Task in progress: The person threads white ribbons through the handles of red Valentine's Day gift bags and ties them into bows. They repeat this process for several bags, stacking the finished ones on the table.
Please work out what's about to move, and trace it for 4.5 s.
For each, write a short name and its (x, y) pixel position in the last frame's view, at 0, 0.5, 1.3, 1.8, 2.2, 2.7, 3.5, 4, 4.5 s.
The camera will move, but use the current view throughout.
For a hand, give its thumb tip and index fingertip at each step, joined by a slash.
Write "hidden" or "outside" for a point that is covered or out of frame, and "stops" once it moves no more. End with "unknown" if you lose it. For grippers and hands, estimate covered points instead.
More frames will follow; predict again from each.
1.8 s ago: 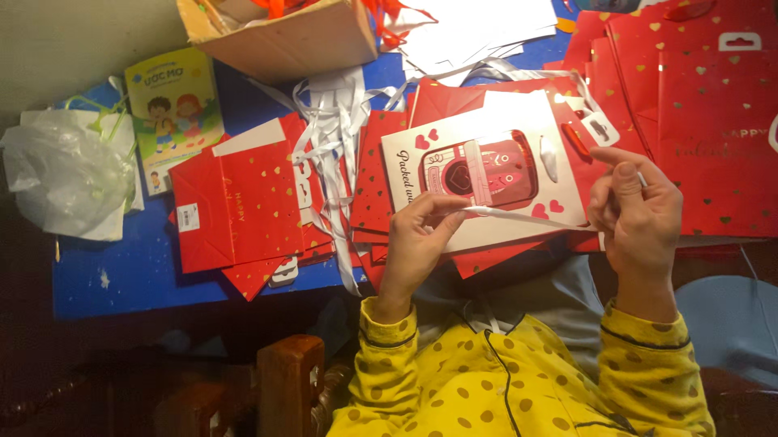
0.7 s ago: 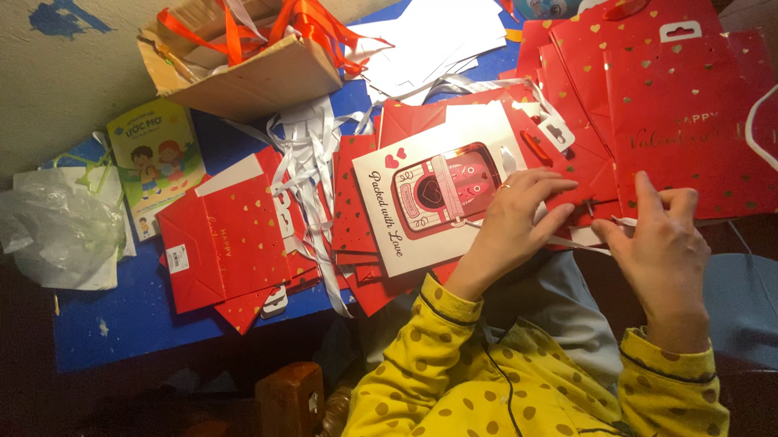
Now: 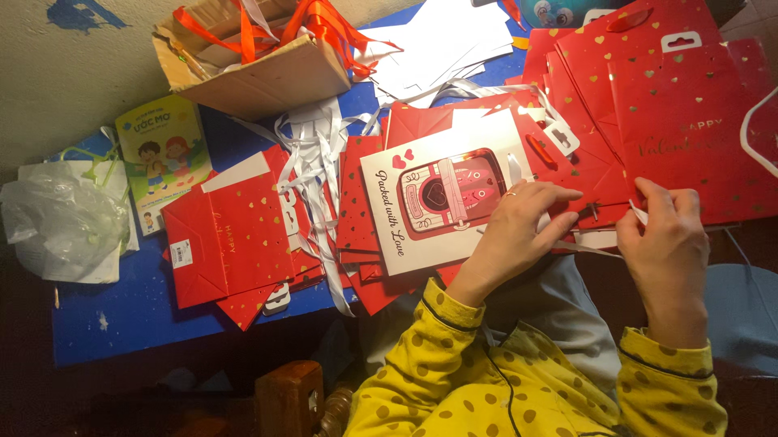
red Valentine's gift bag with gold hearts: (698, 134) (698, 134) (698, 134) (690, 162) (620, 165) (511, 191) (431, 196) (411, 199) (405, 192)
white ribbon: (586, 249) (584, 272) (595, 279) (609, 280) (553, 236) (542, 246) (527, 259) (529, 245) (518, 236)
left hand: (573, 217)/(574, 194) (596, 208)/(593, 169) (597, 227)/(603, 199) (600, 216)/(611, 186) (545, 187)/(554, 155) (436, 200)/(436, 161) (500, 229)/(482, 175) (497, 212)/(460, 160) (480, 201)/(454, 162)
right hand: (631, 213)/(642, 186) (614, 222)/(622, 189) (616, 251)/(649, 202) (629, 232)/(632, 205) (552, 233)/(552, 210) (520, 258)/(511, 252) (532, 206)/(523, 194) (508, 166)/(503, 155) (491, 151)/(490, 149)

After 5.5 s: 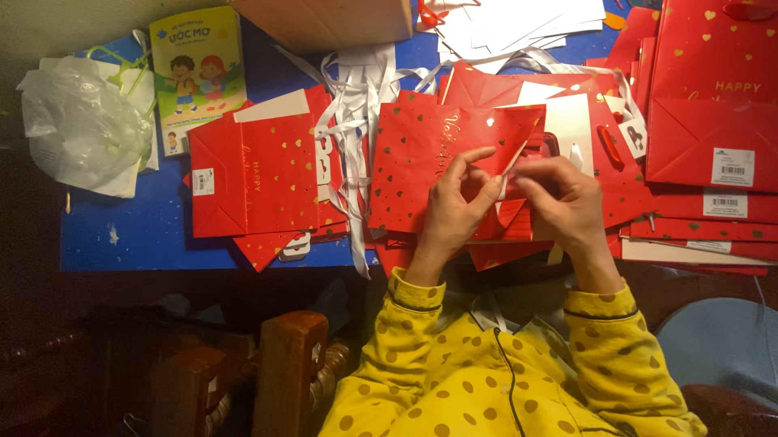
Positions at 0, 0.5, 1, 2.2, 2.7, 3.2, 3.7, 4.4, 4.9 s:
red Valentine's gift bag with gold hearts: (450, 169) (452, 170) (457, 169) (460, 158) stops
white ribbon: (554, 252) (556, 249) (557, 246) (548, 233) (547, 233) (548, 230) (543, 223) (491, 169) (486, 166)
left hand: (498, 179)/(493, 150) (503, 186)/(501, 160) (516, 185)/(507, 184) (490, 161)/(492, 155) (507, 176)/(505, 171) (508, 172)/(503, 166) (510, 174)/(504, 175) stops
right hand: (522, 181)/(520, 168) (514, 194)/(514, 189) (522, 199)/(521, 180) (529, 181)/(521, 180) (529, 181)/(518, 174) (523, 185)/(522, 177) (530, 180)/(547, 128) (530, 177)/(514, 168) (524, 180)/(516, 167)

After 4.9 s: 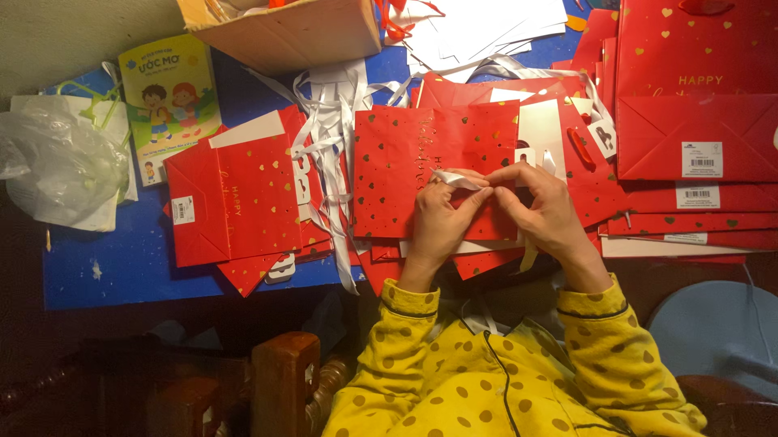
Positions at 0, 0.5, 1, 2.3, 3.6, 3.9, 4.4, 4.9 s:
white ribbon: (462, 180) (456, 178) (456, 178) (451, 166) (452, 147) (447, 147) (442, 134) (447, 132)
left hand: (489, 192)/(485, 186) (477, 182)/(476, 177) (495, 193)/(480, 186) (484, 186)/(467, 187) (494, 198)/(481, 193) (497, 201)/(480, 191) (484, 190)/(469, 188) (495, 195)/(480, 189)

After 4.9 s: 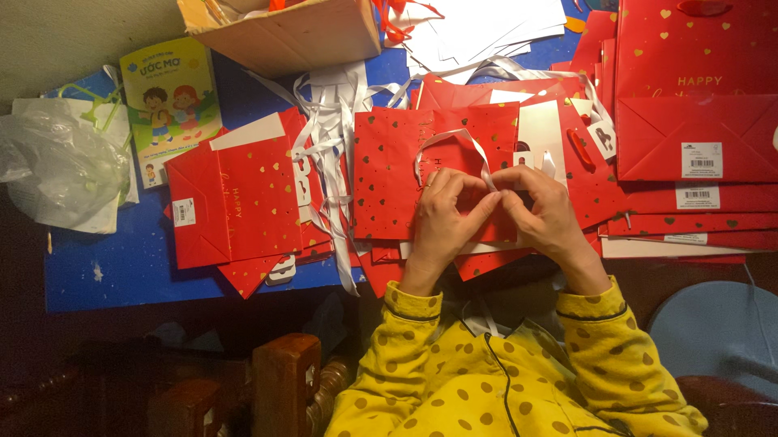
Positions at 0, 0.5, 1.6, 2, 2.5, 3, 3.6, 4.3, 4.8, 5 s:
white ribbon: (447, 134) (442, 129) (450, 159) (455, 161) (474, 193) (454, 208) (470, 206) (468, 212) (461, 218) (454, 220)
left hand: (495, 196)/(481, 190) (481, 192)/(475, 190) (436, 187)/(444, 174) (468, 176)/(474, 163) (484, 125)/(488, 99) (481, 144)/(486, 133) (487, 155)/(478, 157) (493, 164)/(495, 155) (488, 165)/(486, 161) (484, 172)/(487, 168)
right hand: (504, 194)/(496, 177) (507, 190)/(493, 182) (512, 190)/(491, 187) (515, 193)/(494, 189) (519, 193)/(496, 174) (518, 177)/(530, 124) (514, 182)/(508, 141) (513, 167)/(503, 151) (504, 165)/(507, 159) (518, 161)/(517, 161)

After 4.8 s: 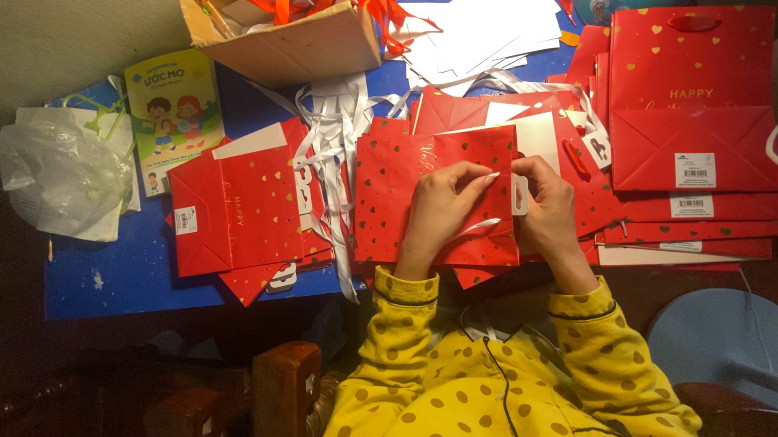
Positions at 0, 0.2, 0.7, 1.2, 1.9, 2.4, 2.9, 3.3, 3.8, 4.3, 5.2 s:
white ribbon: (462, 232) (455, 234) (449, 237) (447, 227) (439, 205) (439, 202) (446, 194) (448, 194) (452, 194) (456, 192) (461, 179)
left hand: (488, 179)/(486, 174) (485, 186)/(488, 182) (480, 191)/(486, 179) (465, 177)/(468, 160) (443, 172)/(448, 157) (447, 176)/(452, 162) (451, 176)/(454, 162) (453, 175)/(458, 162) (458, 179)/(461, 163) (457, 179)/(461, 163) (457, 184)/(446, 144)
right hand: (505, 179)/(508, 172) (518, 175)/(518, 175) (533, 173)/(538, 147) (512, 178)/(507, 172) (504, 183)/(503, 155) (500, 185)/(500, 170) (523, 167)/(519, 161) (516, 174)/(514, 169) (504, 182)/(507, 162) (517, 169)/(517, 165) (505, 182)/(509, 169)

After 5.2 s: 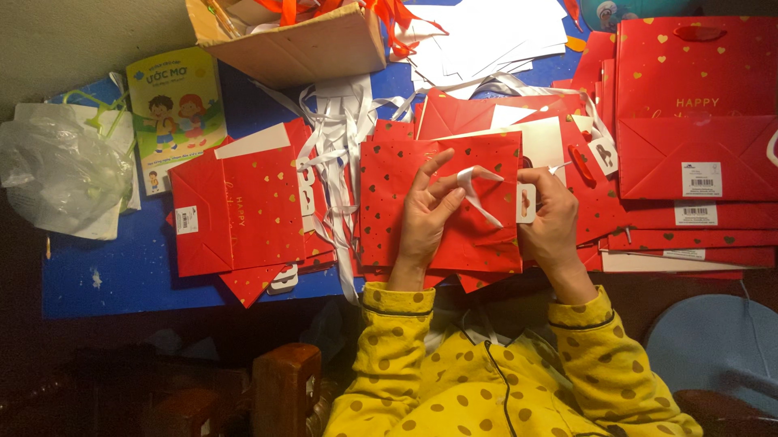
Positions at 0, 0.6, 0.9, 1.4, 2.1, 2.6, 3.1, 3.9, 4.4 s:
white ribbon: (466, 187) (464, 189) (461, 191) (457, 193) (458, 199) (477, 218) (461, 203) (467, 194) (473, 203)
left hand: (462, 192)/(451, 151) (466, 191)/(460, 160) (472, 191)/(468, 164) (472, 192)/(470, 168) (479, 189)/(481, 172) (466, 188)/(476, 170) (482, 190)/(487, 170) (492, 177)/(489, 179) (490, 178)/(485, 178)
right hand: (510, 191)/(514, 178) (506, 191)/(514, 178) (506, 190)/(513, 179) (510, 190)/(511, 172) (503, 193)/(512, 178) (505, 192)/(512, 179) (510, 187)/(509, 176) (515, 172)/(508, 171) (508, 171)/(502, 187)

